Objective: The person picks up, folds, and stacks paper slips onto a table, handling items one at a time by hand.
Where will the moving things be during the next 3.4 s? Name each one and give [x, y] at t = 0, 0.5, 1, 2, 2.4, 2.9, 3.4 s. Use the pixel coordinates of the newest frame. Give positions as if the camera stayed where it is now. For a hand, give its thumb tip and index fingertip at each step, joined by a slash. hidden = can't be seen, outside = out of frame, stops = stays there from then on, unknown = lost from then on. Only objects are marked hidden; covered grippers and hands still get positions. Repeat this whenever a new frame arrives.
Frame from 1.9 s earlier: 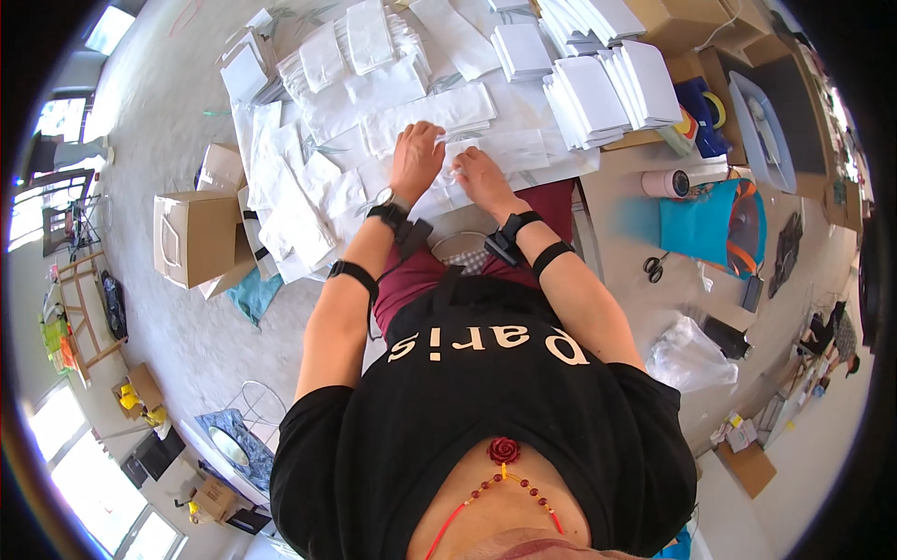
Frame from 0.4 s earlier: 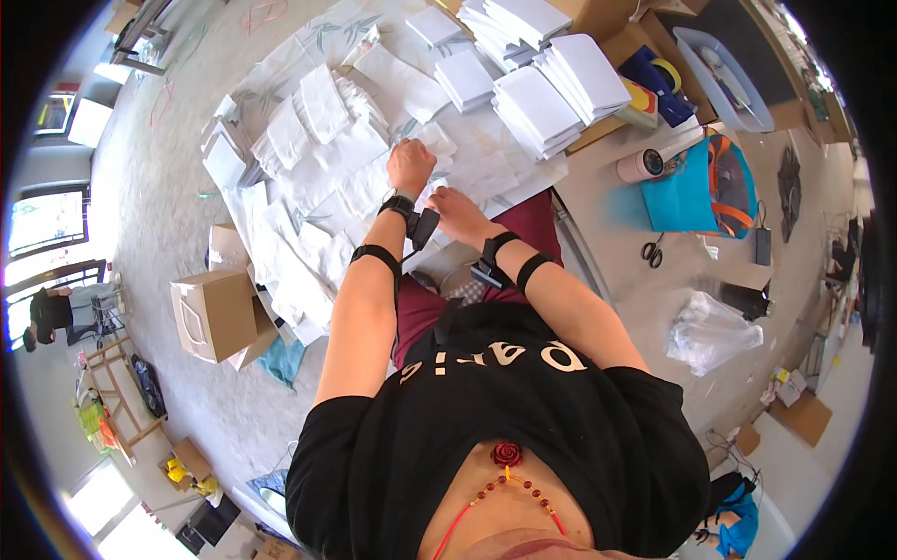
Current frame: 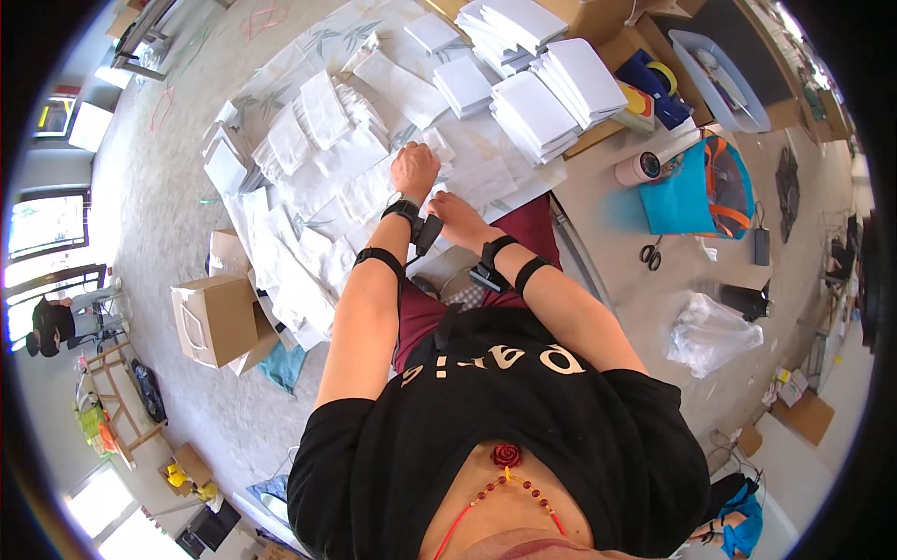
white paper strip: [397, 171] [397, 168] [383, 164] [355, 183] [349, 179] [340, 179] [335, 193]
left hand: [434, 158]/[428, 159] [418, 156]/[414, 156] [380, 174]/[386, 172] [351, 188]/[355, 185] [348, 182]/[343, 179] [330, 181]/[328, 176] [339, 208]/[332, 201]
right hand: [434, 218]/[431, 213] [434, 223]/[432, 214] [416, 187]/[415, 179] [367, 175]/[368, 172] [360, 176]/[362, 175] [353, 172]/[354, 169] [358, 192]/[353, 192]

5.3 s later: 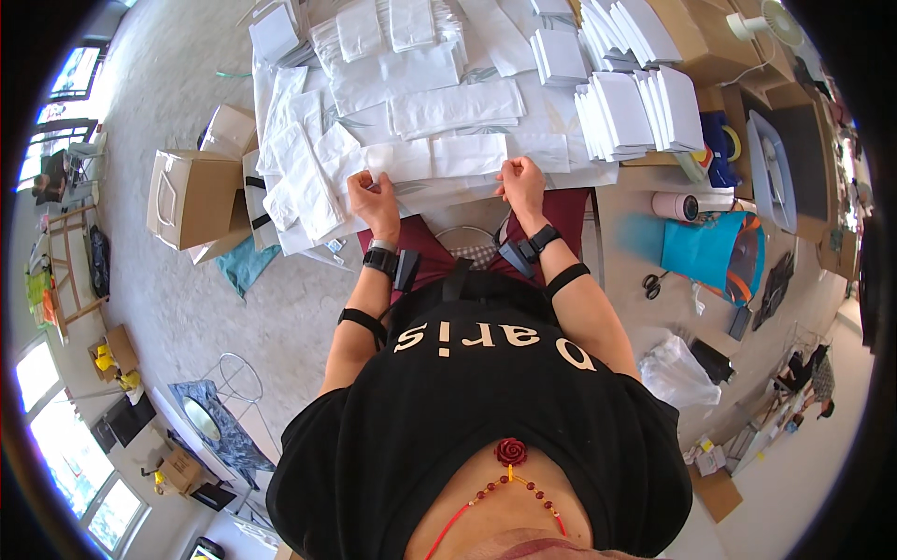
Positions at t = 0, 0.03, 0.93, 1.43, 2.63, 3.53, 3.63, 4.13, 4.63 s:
white paper strip: [530, 153] [530, 153] [530, 153] [523, 151] [483, 151] [478, 153] [477, 154] [473, 153] [457, 154]
white paper strip: [435, 157] [435, 157] [433, 156] [433, 156] [433, 156] [433, 156] [433, 156] [433, 156] [407, 163]
left hand: [384, 174]/[370, 176] [385, 174]/[370, 175] [482, 164]/[485, 147] [502, 166]/[502, 139] [450, 149]/[436, 157] [450, 151]/[436, 156] [449, 151]/[436, 156] [445, 157]/[431, 151] [369, 176]/[345, 174]
right hand: [504, 161]/[503, 166] [504, 161]/[503, 166] [564, 166]/[578, 163] [562, 161]/[569, 163] [510, 156]/[513, 150] [499, 155]/[497, 139] [499, 157]/[498, 140] [502, 169]/[499, 135] [469, 163]/[465, 144]

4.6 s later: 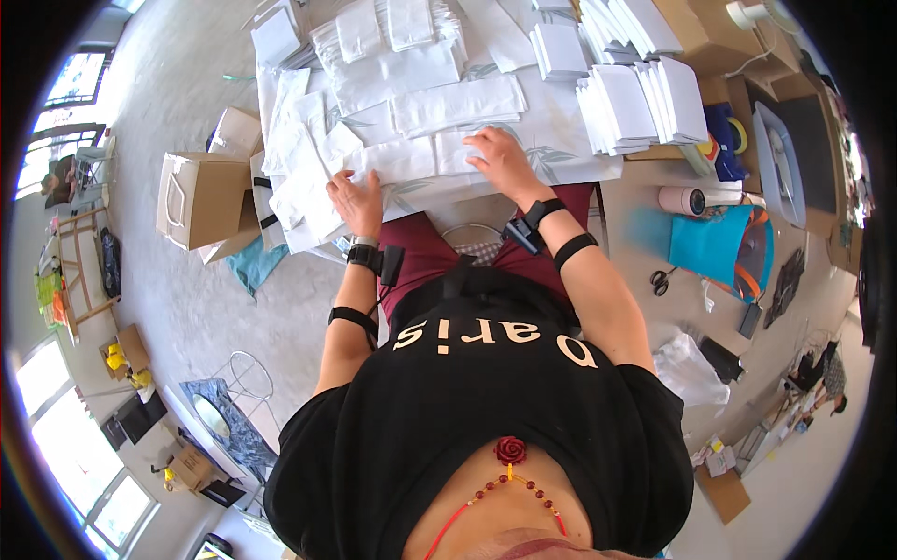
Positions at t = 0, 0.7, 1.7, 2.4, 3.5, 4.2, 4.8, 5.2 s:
white paper strip: [402, 160] [377, 168] [471, 142] [488, 145] [487, 149] [488, 149] [480, 150] [498, 146]
left hand: [374, 174]/[350, 173] [387, 154]/[377, 154] [427, 173]/[411, 153] [429, 174]/[426, 164] stops
right hand: [472, 160]/[468, 141] [428, 159]/[439, 139] [543, 129]/[544, 127] [557, 141]/[557, 141] [561, 144]/[564, 141] [561, 144]/[566, 138] [494, 147]/[494, 132] [455, 162]/[454, 148]

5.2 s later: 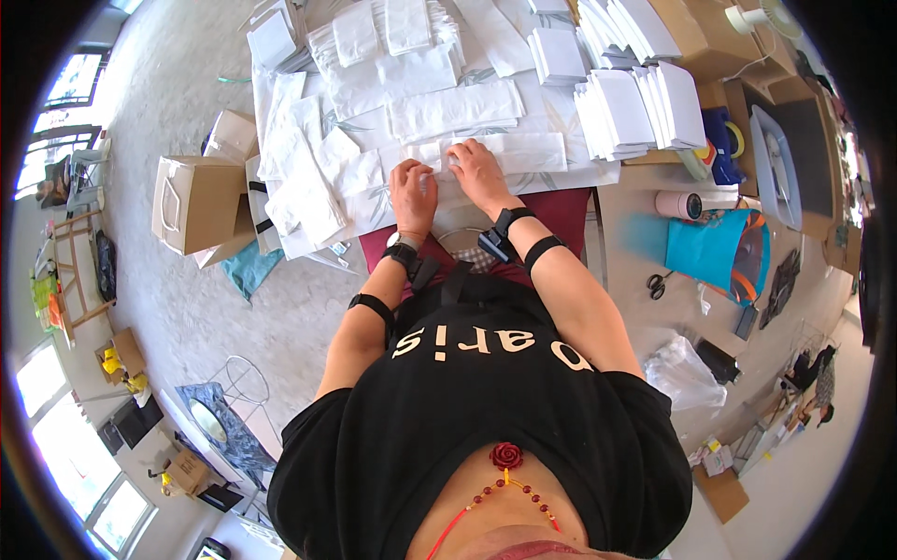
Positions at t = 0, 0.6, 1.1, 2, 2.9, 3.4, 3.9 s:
white paper strip: [496, 153] [500, 152] [502, 152] [484, 152] [484, 152] [488, 153] [530, 151]
left hand: [428, 177]/[426, 170] [405, 165]/[405, 160] [419, 164]/[420, 156] [449, 150]/[456, 152] [459, 174]/[451, 148] [478, 199]/[473, 155] [469, 132]/[473, 123]
right hand: [452, 167]/[450, 153] [448, 175]/[443, 147] [444, 176]/[441, 145] [492, 142]/[491, 145] [498, 149]/[503, 136] [502, 150]/[506, 136] [482, 164]/[478, 153]

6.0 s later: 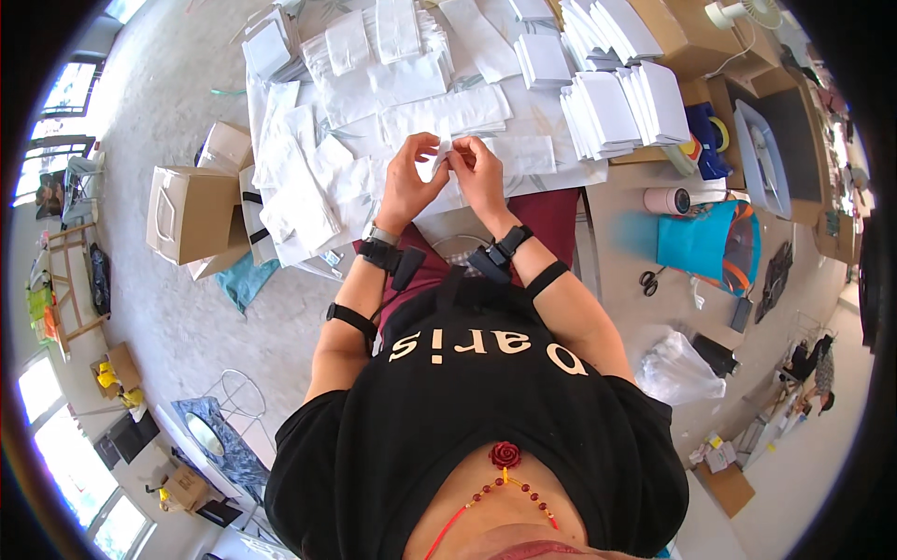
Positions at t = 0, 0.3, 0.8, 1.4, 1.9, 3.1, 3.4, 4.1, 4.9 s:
white paper strip: [516, 155] [516, 155] [516, 155] [516, 155] [516, 155] [515, 153] [516, 150] [472, 155] [465, 158]
left hand: [442, 161]/[435, 141] [406, 151]/[405, 144] [369, 185]/[352, 191] [376, 178]/[358, 180] [376, 178]/[358, 179] [487, 164]/[487, 145] [492, 170]/[490, 144] [464, 143]/[466, 150] [438, 154]/[431, 156]
right hand: [450, 152]/[451, 146] [462, 157]/[466, 157] [487, 168]/[493, 171] [492, 166]/[497, 169] [491, 164]/[498, 165] [546, 162]/[554, 161] [546, 153]/[552, 153] [478, 160]/[483, 156] [495, 153]/[495, 146]

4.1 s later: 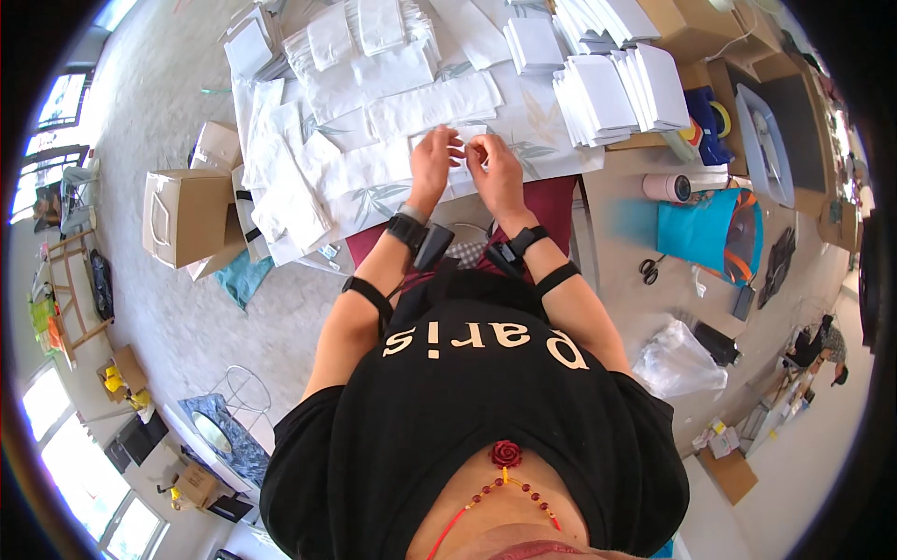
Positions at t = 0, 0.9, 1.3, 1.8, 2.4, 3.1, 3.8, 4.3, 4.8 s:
white paper strip: [385, 161] [385, 161] [385, 161] [385, 161] [349, 176] [354, 161] [453, 147] stops
left hand: [454, 133]/[456, 140] [428, 145]/[421, 147] [427, 148]/[421, 150] [406, 156]/[394, 151] [347, 173]/[338, 176] [428, 168]/[372, 141] [403, 177]/[394, 164] stops
right hand: [468, 151]/[473, 146] [486, 142]/[486, 135] [483, 148]/[480, 135] [484, 163]/[480, 134] [482, 163]/[480, 131] [432, 119]/[438, 120] [529, 128]/[527, 127] [536, 133]/[540, 130] [536, 135]/[544, 132]

